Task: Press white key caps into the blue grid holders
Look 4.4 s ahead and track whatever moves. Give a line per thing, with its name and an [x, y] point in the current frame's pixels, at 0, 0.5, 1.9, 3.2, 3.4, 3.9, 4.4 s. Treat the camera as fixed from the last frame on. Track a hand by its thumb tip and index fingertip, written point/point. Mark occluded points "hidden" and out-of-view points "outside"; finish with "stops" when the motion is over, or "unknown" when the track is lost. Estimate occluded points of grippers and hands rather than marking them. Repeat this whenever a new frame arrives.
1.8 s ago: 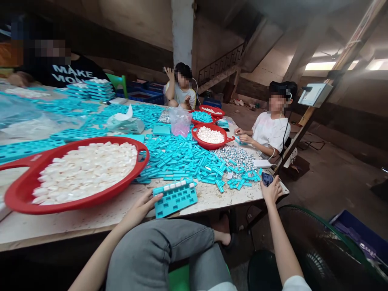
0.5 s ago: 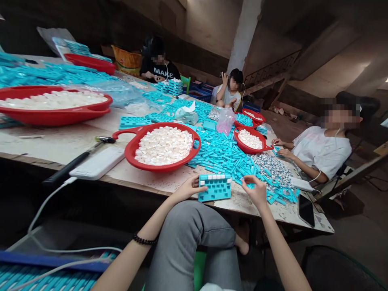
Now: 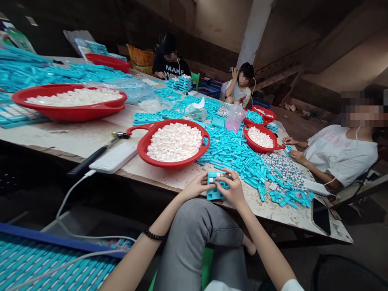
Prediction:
white key cap: hidden hidden [181, 151] [223, 174] [221, 174] hidden hidden
left hand: [216, 187]/[216, 176] [216, 184]/[217, 175] [214, 181]/[213, 181] [213, 176]/[213, 175] [214, 176]/[213, 175] [212, 173]/[212, 174] [215, 177]/[214, 176]
right hand: [218, 182]/[215, 180] [217, 181]/[215, 178] [184, 152]/[177, 150] [225, 173]/[222, 171] [222, 176]/[220, 173] [214, 180]/[212, 177] [213, 180]/[211, 177]

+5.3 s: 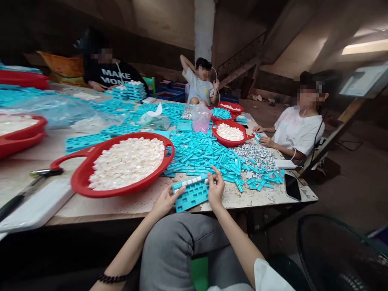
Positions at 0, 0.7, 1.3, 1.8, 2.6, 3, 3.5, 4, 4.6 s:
left hand: [188, 187]/[185, 185] [189, 189]/[184, 187] [188, 188]/[186, 186] [185, 188]/[187, 185] [187, 188]/[185, 187] [187, 190]/[184, 187] [181, 184]/[182, 186] [182, 186]/[184, 186] [188, 191]/[186, 187]
right hand: [211, 173]/[211, 167] [204, 175]/[203, 173] [186, 193]/[184, 188] [186, 192]/[184, 188] [193, 192]/[186, 186] [186, 195]/[183, 189] [191, 187]/[189, 184] [186, 193]/[182, 190] [188, 192]/[183, 190]

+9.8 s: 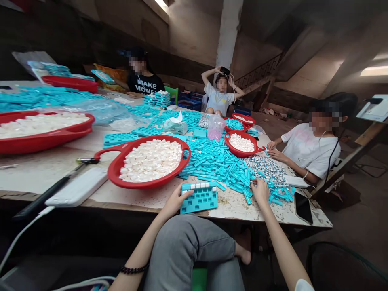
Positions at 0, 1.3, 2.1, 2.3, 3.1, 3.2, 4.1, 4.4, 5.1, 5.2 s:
left hand: [195, 190]/[191, 189] [193, 191]/[192, 187] [195, 194]/[193, 184] [195, 195]/[194, 182] [192, 189]/[192, 184] [193, 189]/[194, 185] [190, 187]/[192, 182] stops
right hand: [253, 183]/[252, 182] [205, 191]/[202, 187] [207, 191]/[210, 188] [212, 188]/[216, 185] [211, 186]/[213, 184] [210, 186]/[212, 184] [197, 191]/[197, 189] [197, 191]/[196, 190] stops

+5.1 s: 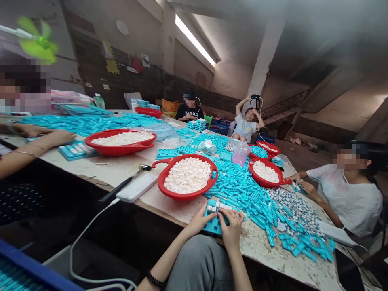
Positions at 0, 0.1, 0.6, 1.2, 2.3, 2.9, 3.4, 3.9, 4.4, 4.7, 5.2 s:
left hand: [217, 213]/[216, 201] [217, 213]/[216, 201] [217, 212]/[217, 201] [216, 206]/[215, 200] [215, 205]/[216, 201] [216, 206]/[215, 204] [218, 209]/[214, 205] [219, 214]/[211, 209] stops
right hand: [220, 212]/[218, 211] [220, 212]/[218, 211] [221, 212]/[218, 211] [219, 204]/[219, 200] [224, 202]/[224, 200] [220, 212]/[219, 210] [219, 211]/[218, 209] [217, 215]/[216, 214] stops

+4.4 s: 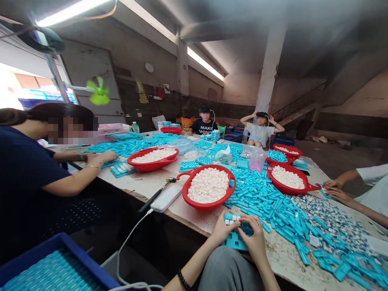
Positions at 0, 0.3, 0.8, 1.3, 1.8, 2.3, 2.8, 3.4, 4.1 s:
left hand: [242, 222]/[231, 218] [242, 221]/[231, 217] [242, 222]/[233, 218] [242, 221]/[233, 217] [240, 222]/[233, 217] [240, 225]/[236, 215] [241, 226]/[239, 213] [241, 228]/[237, 216] [242, 227]/[237, 216]
right hand: [239, 225]/[240, 222] [239, 224]/[239, 221] [240, 224]/[240, 221] [240, 225]/[239, 223] [240, 224]/[239, 221] [239, 226]/[241, 211] [239, 229]/[239, 215] stops

